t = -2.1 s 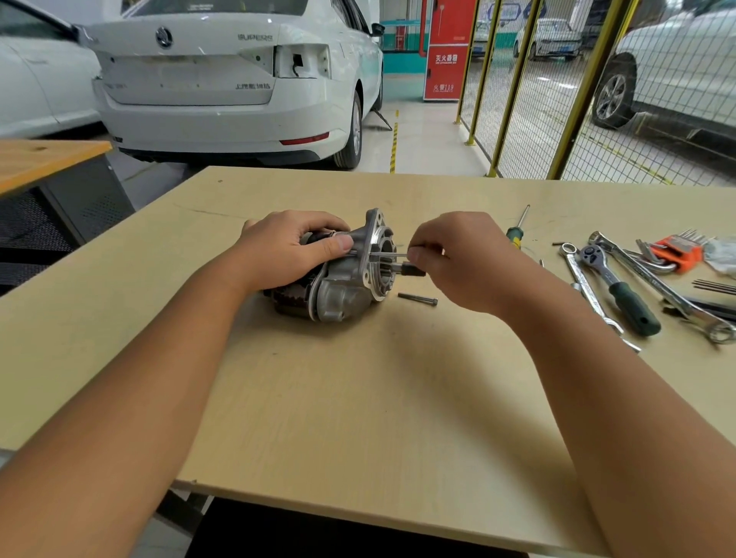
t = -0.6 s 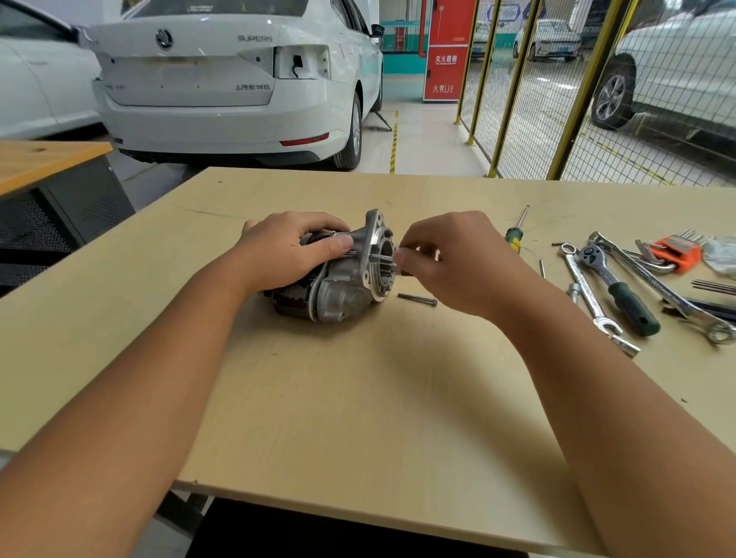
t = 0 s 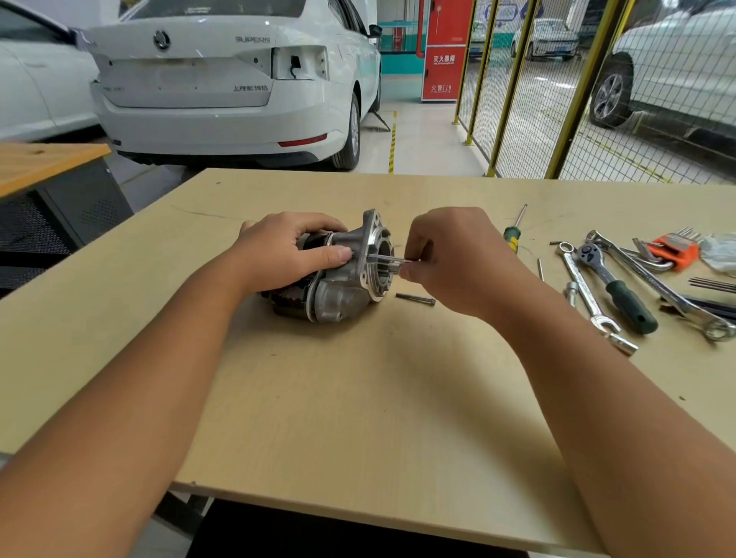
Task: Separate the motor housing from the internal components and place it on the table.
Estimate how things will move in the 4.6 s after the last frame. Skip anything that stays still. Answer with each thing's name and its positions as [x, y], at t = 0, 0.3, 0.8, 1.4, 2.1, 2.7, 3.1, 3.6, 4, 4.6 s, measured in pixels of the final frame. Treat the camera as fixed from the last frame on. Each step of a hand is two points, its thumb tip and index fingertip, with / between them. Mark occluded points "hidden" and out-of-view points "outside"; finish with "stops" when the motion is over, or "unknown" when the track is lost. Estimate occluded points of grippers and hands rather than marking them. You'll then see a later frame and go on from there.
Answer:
right hand: [398, 266]/[409, 263] [395, 253]/[407, 269] [397, 261]/[411, 259] [395, 257]/[403, 261] [396, 253]/[404, 263] [398, 244]/[410, 266] [394, 264]/[409, 262] stops

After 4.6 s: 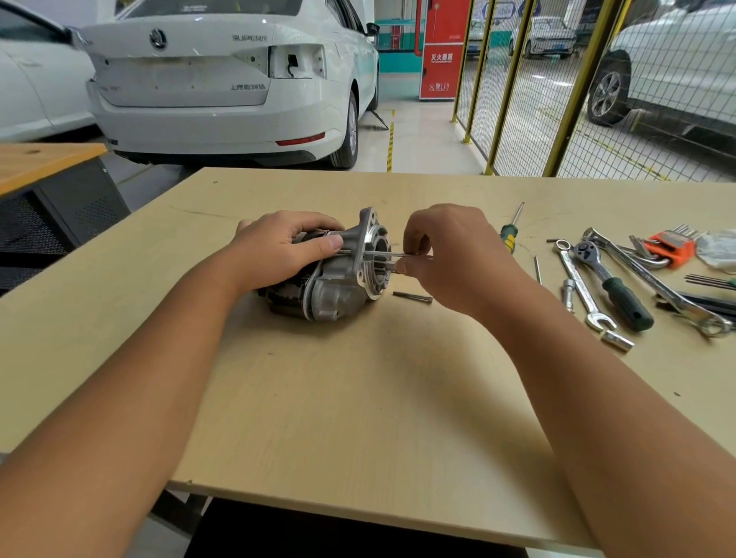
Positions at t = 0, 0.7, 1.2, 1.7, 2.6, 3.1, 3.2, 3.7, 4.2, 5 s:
long silver hex key: [397, 254] [391, 255] [386, 249] [397, 254] [388, 246] [387, 247] [387, 248] [405, 214] [431, 222] [430, 237]
long dark bolt: hidden hidden hidden hidden hidden hidden hidden [383, 238] [419, 251] [421, 274]
right hand: [392, 261]/[406, 254] [389, 260]/[405, 255] [387, 250]/[395, 254] [382, 257]/[396, 258] [370, 244]/[381, 260] [367, 245]/[377, 253] [368, 245]/[378, 257] [407, 226]/[407, 243] [433, 235]/[430, 243] [438, 249]/[430, 259]

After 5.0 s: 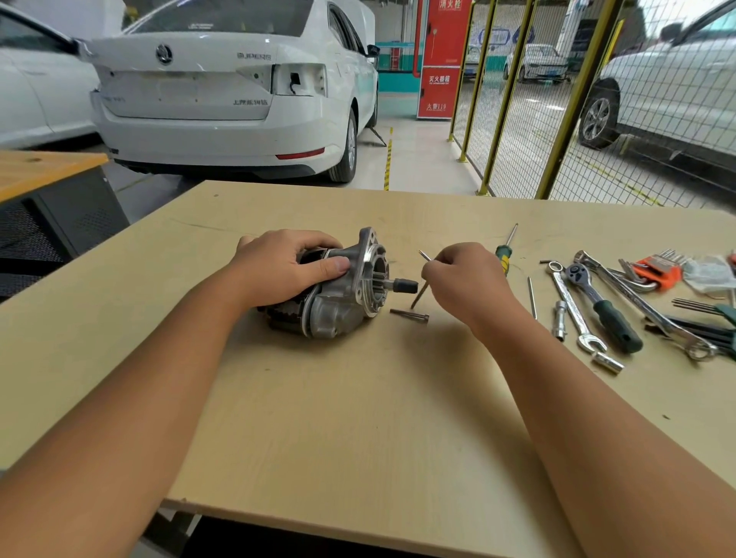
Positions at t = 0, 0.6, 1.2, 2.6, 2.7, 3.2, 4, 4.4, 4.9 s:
black starter motor body with gear shaft: [289, 304] [289, 304] [288, 304] [290, 303] [289, 304] [289, 304] [298, 286] [304, 283] [307, 281]
gray cast metal motor housing: [347, 292] [348, 292] [347, 292] [352, 278] [351, 281] [349, 290] [344, 284] [351, 286] [393, 283]
long silver hex key: [427, 257] [422, 263] [413, 265] [333, 333] [328, 353] [372, 330] [379, 271] [390, 271] [430, 269]
long dark bolt: [409, 315] [409, 315] [409, 315] [317, 353] hidden hidden hidden hidden hidden
long dark bolt: [419, 296] [395, 335] stops
left hand: [346, 254]/[346, 244] [346, 254]/[345, 247] [346, 255]/[346, 246] [345, 253]/[343, 245] [345, 253]/[343, 245] [344, 253]/[343, 245] [292, 352]/[337, 245] [302, 345]/[337, 245] [292, 336]/[327, 241]
right hand: [435, 268]/[427, 278] [417, 261]/[423, 279] [386, 276]/[408, 282] [325, 353]/[324, 340] [320, 367]/[307, 355] [375, 344]/[393, 337] [335, 319]/[358, 208] [364, 321]/[366, 231] [398, 317]/[415, 233]

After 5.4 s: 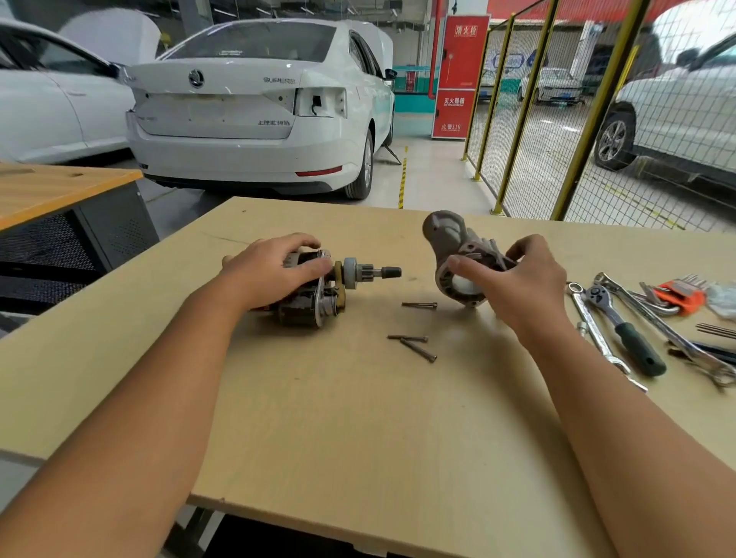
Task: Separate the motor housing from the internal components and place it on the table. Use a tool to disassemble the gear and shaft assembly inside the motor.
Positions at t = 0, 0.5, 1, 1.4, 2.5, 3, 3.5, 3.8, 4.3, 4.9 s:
black starter motor body with gear shaft: [315, 290] [312, 291] [310, 298] [316, 287] [341, 261] [349, 269] [358, 274] [355, 268] [358, 270] [319, 283]
gray cast metal motor housing: [462, 259] [462, 268] [443, 260] [443, 251] stops
long silver hex key: [498, 254] [503, 263] [479, 265] [432, 266] [427, 268] [428, 295] [422, 273] [419, 281] [432, 272] [424, 272]
left hand: [333, 262]/[320, 248] [326, 254]/[323, 255] [335, 275]/[319, 264] [331, 264]/[314, 234] [340, 289]/[336, 245] [349, 299]/[345, 254] [359, 303]/[352, 251] [358, 299]/[351, 250] [355, 300]/[356, 261] [317, 295]/[325, 269]
right hand: [451, 260]/[502, 258] [469, 255]/[492, 255] [458, 256]/[464, 263] [429, 272]/[433, 281] [423, 268]/[418, 278] [419, 295]/[418, 291] [400, 284]/[396, 266] [382, 280]/[390, 265] [391, 271]/[392, 271] [422, 290]/[424, 292]

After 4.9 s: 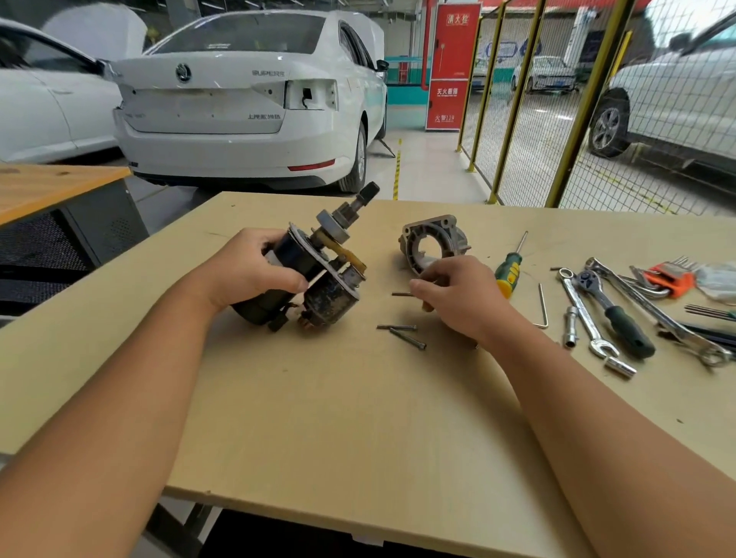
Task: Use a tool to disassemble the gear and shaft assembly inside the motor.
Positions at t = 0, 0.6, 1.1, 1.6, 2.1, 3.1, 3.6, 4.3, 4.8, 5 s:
black starter motor body with gear shaft: [306, 274] [322, 286] [333, 272] [334, 269] [330, 269] [327, 270] [324, 274] [318, 276] stops
long silver hex key: [412, 260] [407, 261] [363, 277] [368, 276] [363, 279] [363, 280] [357, 280] [350, 284] stops
left hand: [303, 286]/[312, 260] [334, 273]/[322, 261] [342, 313]/[358, 261] [330, 309]/[358, 268] [334, 307]/[354, 273] [332, 309]/[354, 273] [323, 314]/[350, 275] [315, 315]/[346, 273] stops
right hand: [411, 279]/[413, 280] [410, 261]/[405, 258] [371, 278]/[368, 272] [374, 275]/[373, 273] [372, 280]/[373, 281] [373, 283]/[371, 281] [369, 282]/[369, 286] [360, 284]/[362, 288] stops

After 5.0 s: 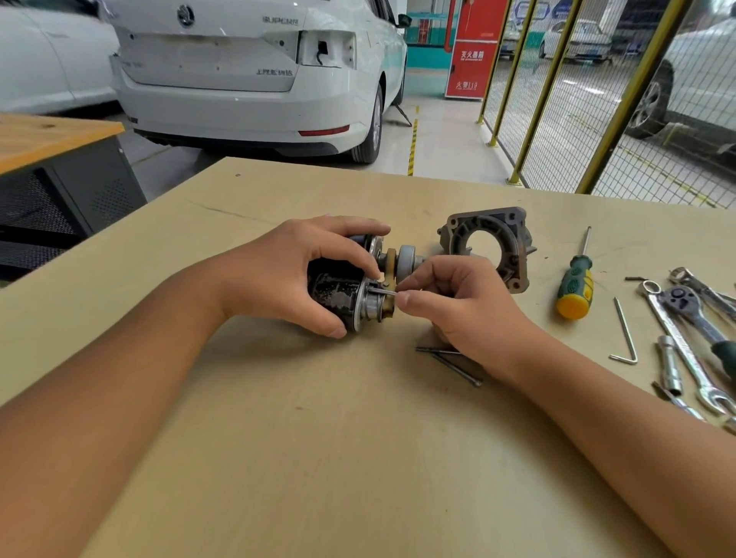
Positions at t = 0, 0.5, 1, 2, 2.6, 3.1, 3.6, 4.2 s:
black starter motor body with gear shaft: [344, 282] [346, 280] [346, 278] [348, 276] [351, 273] [351, 273] [353, 272] [345, 258]
long silver hex key: [385, 291] [382, 295] [384, 291] [380, 290] [402, 295] [422, 299] [497, 327] [497, 327]
small silver hex key: [626, 331] [626, 331] [626, 331] [626, 331] [626, 331] [626, 331] [626, 331] [633, 351]
long dark bolt: [437, 350] [437, 350] [437, 350] [437, 350] [437, 350] [437, 350] [437, 350] [458, 359]
long dark bolt: [457, 368] [457, 368] [457, 368] [457, 368] [457, 368] [457, 368] [457, 368] [442, 402]
left hand: [338, 332]/[381, 283] [348, 329]/[379, 289] [355, 327]/[380, 289] [361, 335]/[387, 289] [379, 288]/[380, 292] [379, 289]/[379, 291] [358, 341]/[377, 293] [440, 382]/[433, 376]
right hand: [397, 296]/[402, 303] [396, 298]/[400, 304] [399, 294]/[401, 301] [390, 291]/[399, 300] [386, 290]/[393, 298] [387, 294]/[392, 297] [526, 271]/[541, 278] [604, 315]/[614, 310]

